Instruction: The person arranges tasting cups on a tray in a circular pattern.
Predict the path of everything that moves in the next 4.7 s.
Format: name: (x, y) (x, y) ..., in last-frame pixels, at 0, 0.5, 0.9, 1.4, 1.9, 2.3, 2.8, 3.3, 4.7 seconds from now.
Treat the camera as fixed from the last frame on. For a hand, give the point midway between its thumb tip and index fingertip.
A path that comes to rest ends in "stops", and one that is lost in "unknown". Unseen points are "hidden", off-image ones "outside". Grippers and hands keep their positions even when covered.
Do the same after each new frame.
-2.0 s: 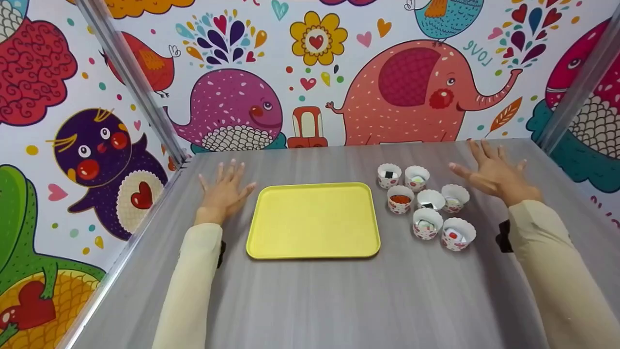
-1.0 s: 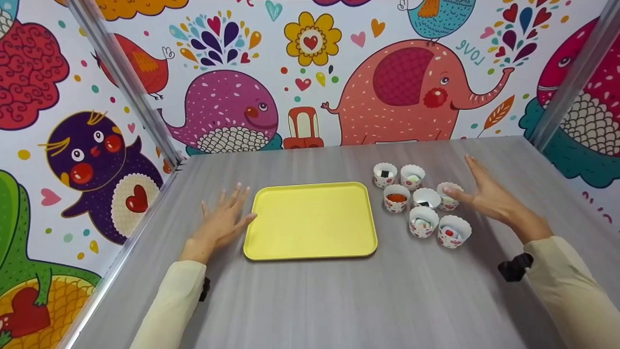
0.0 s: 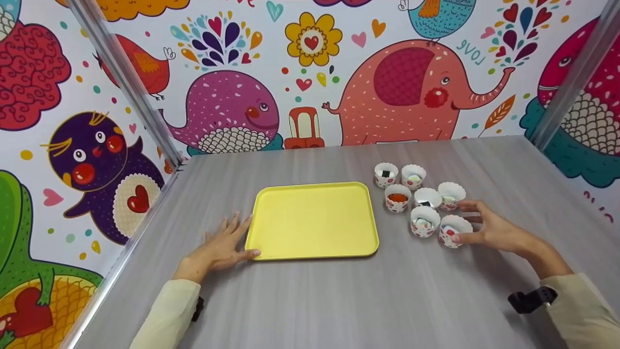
patterned paper cup with red item: (454, 232) (455, 231) (455, 231) (460, 228) (459, 217) (450, 211) (427, 201) (395, 197) (336, 184)
right hand: (454, 224) (450, 230) (447, 233) (452, 233) (452, 219) (443, 213) (421, 205) (390, 200) (333, 189)

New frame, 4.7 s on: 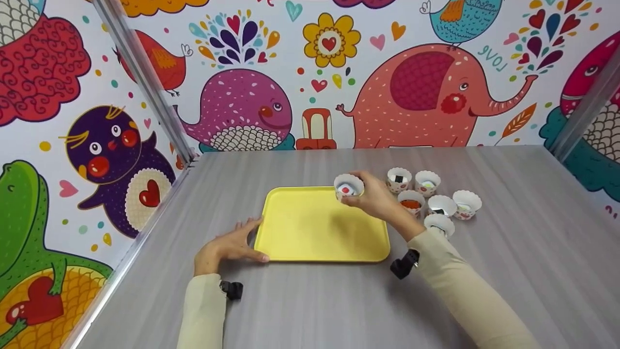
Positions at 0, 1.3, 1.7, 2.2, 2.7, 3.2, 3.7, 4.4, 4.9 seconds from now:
patterned paper cup with red item: (349, 188) (327, 188) stops
right hand: (345, 192) (326, 190) (324, 193) (325, 193) (327, 188) (335, 179) (355, 179) (402, 173) (438, 178)

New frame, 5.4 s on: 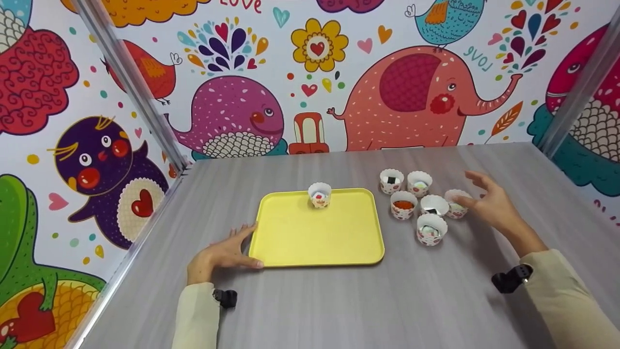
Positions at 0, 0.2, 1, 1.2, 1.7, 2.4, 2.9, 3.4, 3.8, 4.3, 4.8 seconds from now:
patterned paper cup with yellow-green item: (456, 204) (456, 204) (456, 204) (458, 202) (459, 202) (458, 203) (458, 203) (461, 202) (462, 200) (462, 197) (455, 191)
right hand: (457, 187) (465, 192) (459, 203) (456, 203) (454, 203) (452, 206) (453, 208) (456, 206) (459, 203) (458, 200) (452, 192)

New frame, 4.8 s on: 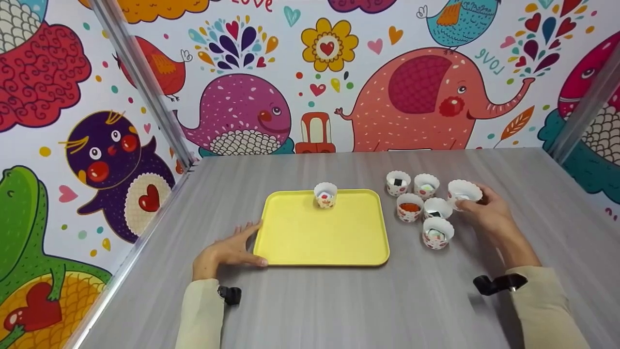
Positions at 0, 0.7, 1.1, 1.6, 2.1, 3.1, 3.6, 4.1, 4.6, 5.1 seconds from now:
patterned paper cup with yellow-green item: (463, 195) (440, 183) (419, 180) (394, 181) (370, 186) (347, 205) (342, 207) stops
right hand: (460, 196) (437, 186) (417, 183) (394, 185) (370, 190) (346, 209) (343, 212) (342, 211) (349, 208) (366, 201)

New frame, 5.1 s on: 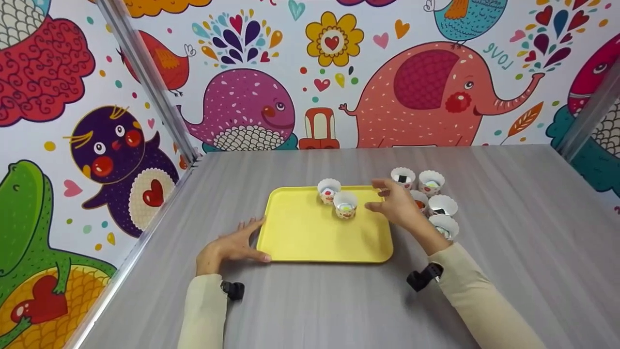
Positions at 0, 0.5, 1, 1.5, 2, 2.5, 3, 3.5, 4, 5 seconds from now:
patterned paper cup with pale green item: (444, 228) (444, 228) (444, 228) (444, 228) (444, 228) (443, 229) (442, 230) (441, 231) (429, 226) (382, 222)
right hand: (370, 198) (402, 197) (434, 203) (445, 216) (443, 227) (442, 232) (442, 236) (439, 235) (427, 232) (380, 226)

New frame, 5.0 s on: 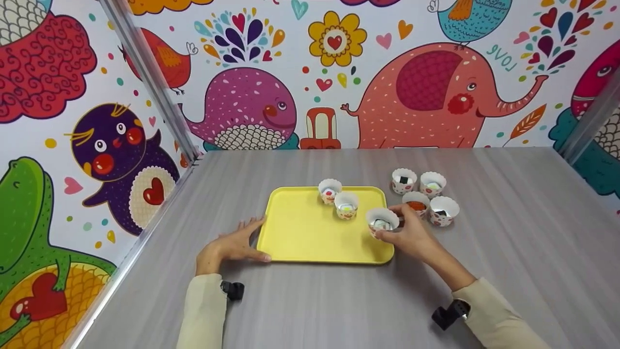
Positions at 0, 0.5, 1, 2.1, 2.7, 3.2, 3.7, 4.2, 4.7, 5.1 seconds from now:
patterned paper cup with pale green item: (383, 223) (366, 224) (357, 225) (352, 223) stops
right hand: (381, 228) (366, 229) (358, 229) (353, 229) (363, 222) (387, 212) (409, 206) (436, 199) (442, 198) (444, 199)

